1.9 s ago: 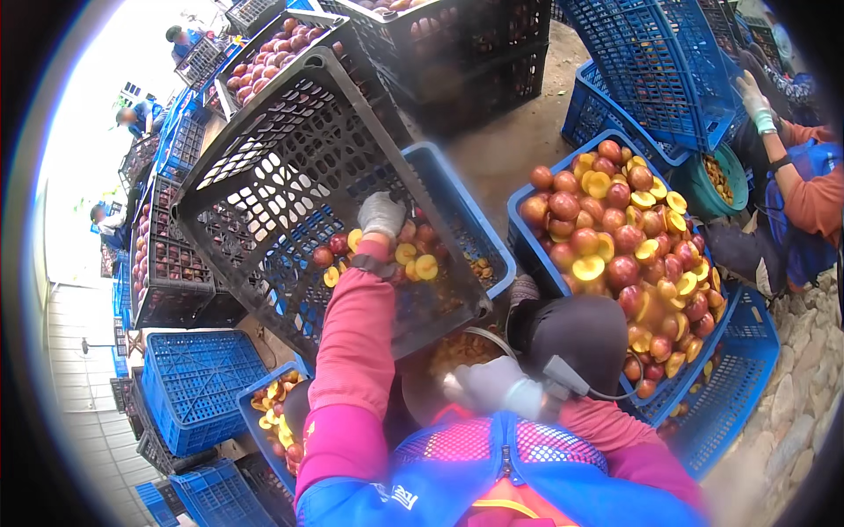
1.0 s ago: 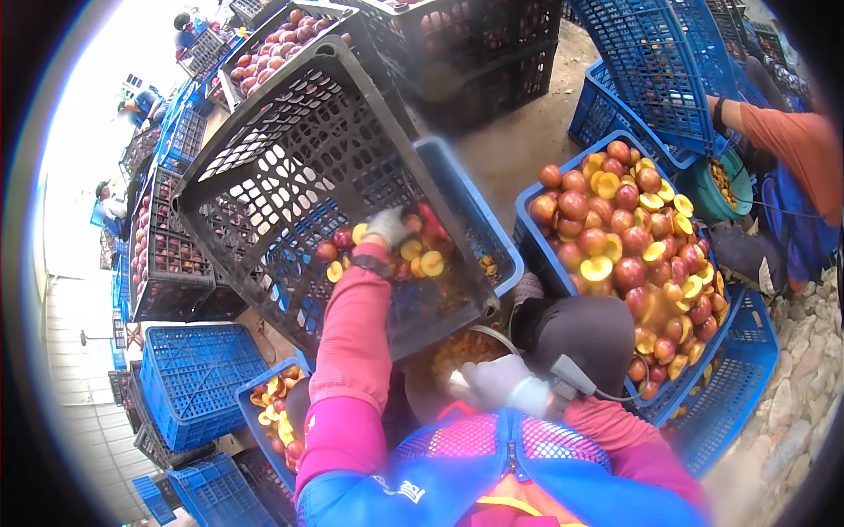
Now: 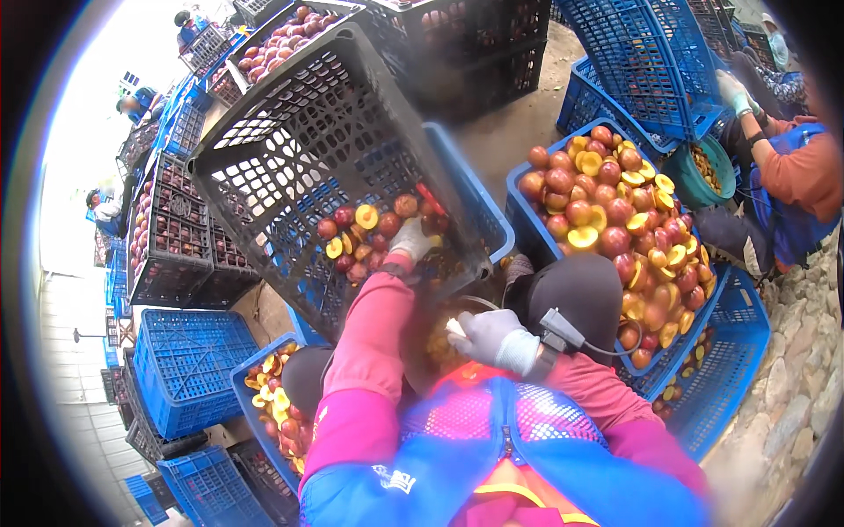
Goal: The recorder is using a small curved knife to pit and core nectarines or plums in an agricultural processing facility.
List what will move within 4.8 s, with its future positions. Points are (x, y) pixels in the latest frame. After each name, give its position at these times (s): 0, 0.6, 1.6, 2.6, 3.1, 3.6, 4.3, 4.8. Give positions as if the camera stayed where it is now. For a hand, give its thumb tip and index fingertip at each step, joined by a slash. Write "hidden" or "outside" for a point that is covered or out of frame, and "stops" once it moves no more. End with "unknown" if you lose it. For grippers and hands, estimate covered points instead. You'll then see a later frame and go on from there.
small curved pitting knife: (455, 327) (410, 332) (443, 366) (414, 333) (405, 353) (434, 401) (489, 153) (491, 200)
plum halves: (430, 242) (393, 325) hidden (393, 338) (393, 345) (398, 369) hidden hidden
left hand: (433, 238)/(424, 226) (399, 330)/(392, 305) (381, 242)/(370, 239) (364, 328)/(393, 311) (370, 334)/(398, 329) (374, 368)/(390, 352) (279, 296)/(262, 293) (297, 271)/(292, 267)
right hand: (450, 341)/(466, 329) (409, 343)/(427, 334) (432, 376)/(450, 368) (413, 343)/(426, 334) (404, 364)/(422, 353) (416, 388)/(428, 412) (483, 172)/(487, 171) (487, 203)/(500, 203)

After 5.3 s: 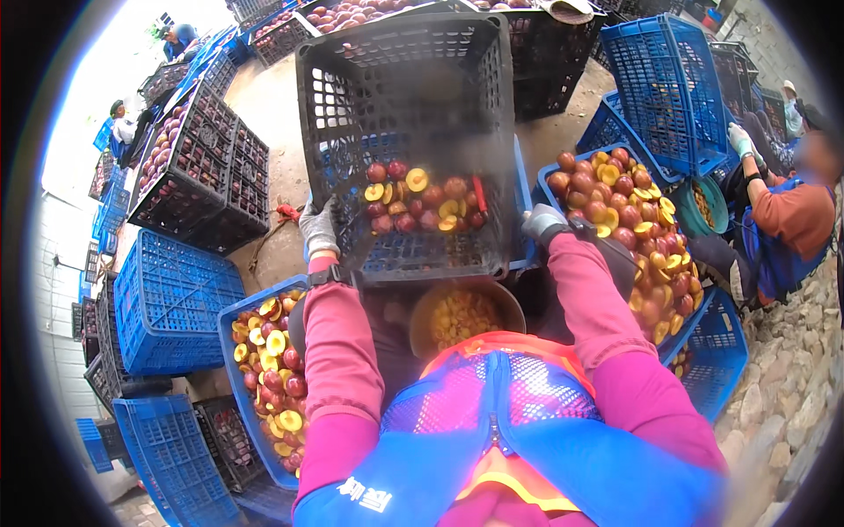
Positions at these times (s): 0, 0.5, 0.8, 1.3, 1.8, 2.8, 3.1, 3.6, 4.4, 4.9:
small curved pitting knife: (527, 215) (558, 193) (531, 237) (484, 247) (472, 267) (462, 307) (465, 310) (487, 299) (485, 295) (488, 247)
plum halves: hidden hidden hidden (454, 225) (461, 254) (433, 293) (437, 301) (411, 229) (447, 233) (469, 236)
left hand: (328, 202)/(321, 194) (464, 215)/(459, 207) (448, 227)/(444, 218) (453, 214)/(460, 205) (457, 244)/(467, 236) (431, 290)/(440, 280) (437, 298)/(451, 295) (421, 221)/(426, 214) (453, 209)/(447, 206) (462, 245)/(468, 213)
right hand: (523, 214)/(534, 218) (548, 188)/(544, 197) (525, 246)/(519, 238) (481, 252)/(482, 257) (468, 272)/(476, 275) (474, 324)/(482, 311) (474, 321)/(482, 308) (495, 316)/(502, 302) (490, 301)/(497, 302) (488, 247)/(484, 259)

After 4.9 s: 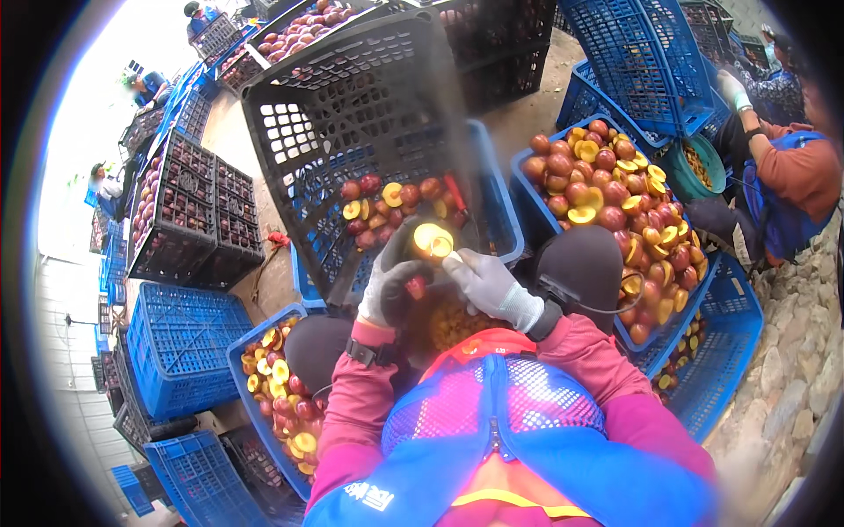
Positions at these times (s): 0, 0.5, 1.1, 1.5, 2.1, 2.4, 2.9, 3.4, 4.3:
small curved pitting knife: (451, 258) (429, 301) (428, 313) (427, 300) (448, 353) (433, 345) (447, 322) (449, 303) (433, 286)
plum halves: (429, 250) (413, 294) (420, 302) (417, 294) (425, 327) (312, 346) hidden hidden hidden
left hand: (420, 262)/(426, 227) (399, 289)/(410, 267) (400, 287)/(421, 282) (400, 286)/(418, 279) (434, 331)/(432, 305) (298, 343)/(309, 330) (356, 211)/(345, 193) (400, 201)/(390, 190) (400, 249)/(419, 244)
right hand: (449, 259)/(450, 270) (427, 306)/(432, 315) (426, 319)/(441, 322) (426, 310)/(436, 307) (433, 335)/(440, 369) (434, 359)/(434, 347) (448, 332)/(453, 324) (448, 315)/(459, 306) (428, 292)/(442, 291)

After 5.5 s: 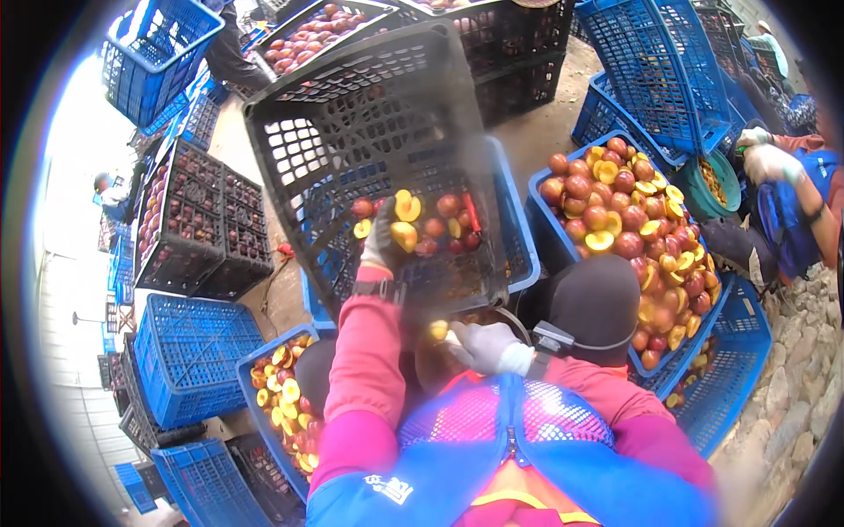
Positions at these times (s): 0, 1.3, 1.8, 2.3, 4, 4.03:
small curved pitting knife: (451, 339) (462, 381) (457, 389) (451, 414) (489, 274) (485, 274)
plum halves: (405, 221) (426, 369) (436, 354) (382, 338) hidden hidden
left hand: (397, 202)/(412, 202) (415, 351)/(439, 337) (425, 344)/(435, 323) (375, 315)/(393, 309) (459, 216)/(460, 210) (453, 214)/(460, 208)
right hand: (458, 350)/(466, 340) (445, 365)/(447, 391) (458, 358)/(455, 411) (447, 393)/(453, 416) (482, 287)/(481, 277) (481, 285)/(479, 275)

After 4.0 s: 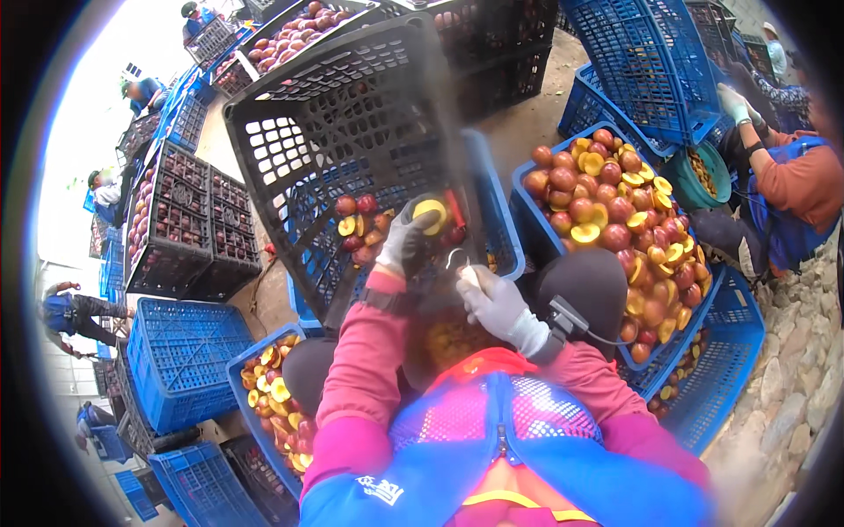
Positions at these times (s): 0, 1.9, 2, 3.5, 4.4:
small curved pitting knife: (466, 271) (448, 354) (448, 353) (414, 359) (436, 414)
plum halves: (429, 216) hidden hidden (392, 364) (350, 355)
left hand: (432, 212)/(440, 205) (435, 239)/(419, 237) (431, 237)/(417, 235) (366, 359)/(389, 338) (330, 361)/(349, 353)
right hand: (462, 283)/(460, 273) (441, 361)/(459, 359) (441, 361)/(460, 359) (410, 371)/(429, 363) (416, 397)/(429, 423)

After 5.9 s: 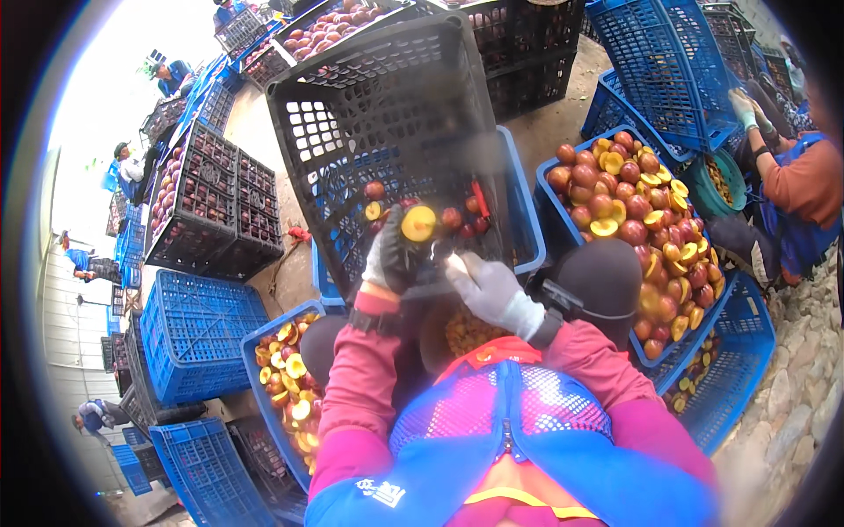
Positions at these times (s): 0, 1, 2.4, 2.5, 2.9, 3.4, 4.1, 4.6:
small curved pitting knife: (456, 262) (447, 311) (457, 333) (464, 331) (460, 319) (441, 292) (462, 354) (453, 355)
plum halves: (418, 223) (439, 295) hidden hidden (415, 222) (426, 287) (423, 325) hidden
left hand: (406, 213)/(426, 209) (435, 271)/(445, 281) (431, 222)/(429, 207) (437, 222)/(431, 208) (413, 207)/(422, 205) (404, 267)/(429, 262) (419, 305)/(440, 299) (280, 386)/(272, 378)
right hand: (452, 273)/(458, 266) (441, 320)/(451, 320) (458, 340)/(471, 338) (461, 339)/(474, 338) (458, 332)/(470, 325) (438, 303)/(453, 298) (450, 339)/(441, 360) (453, 368)/(466, 357)

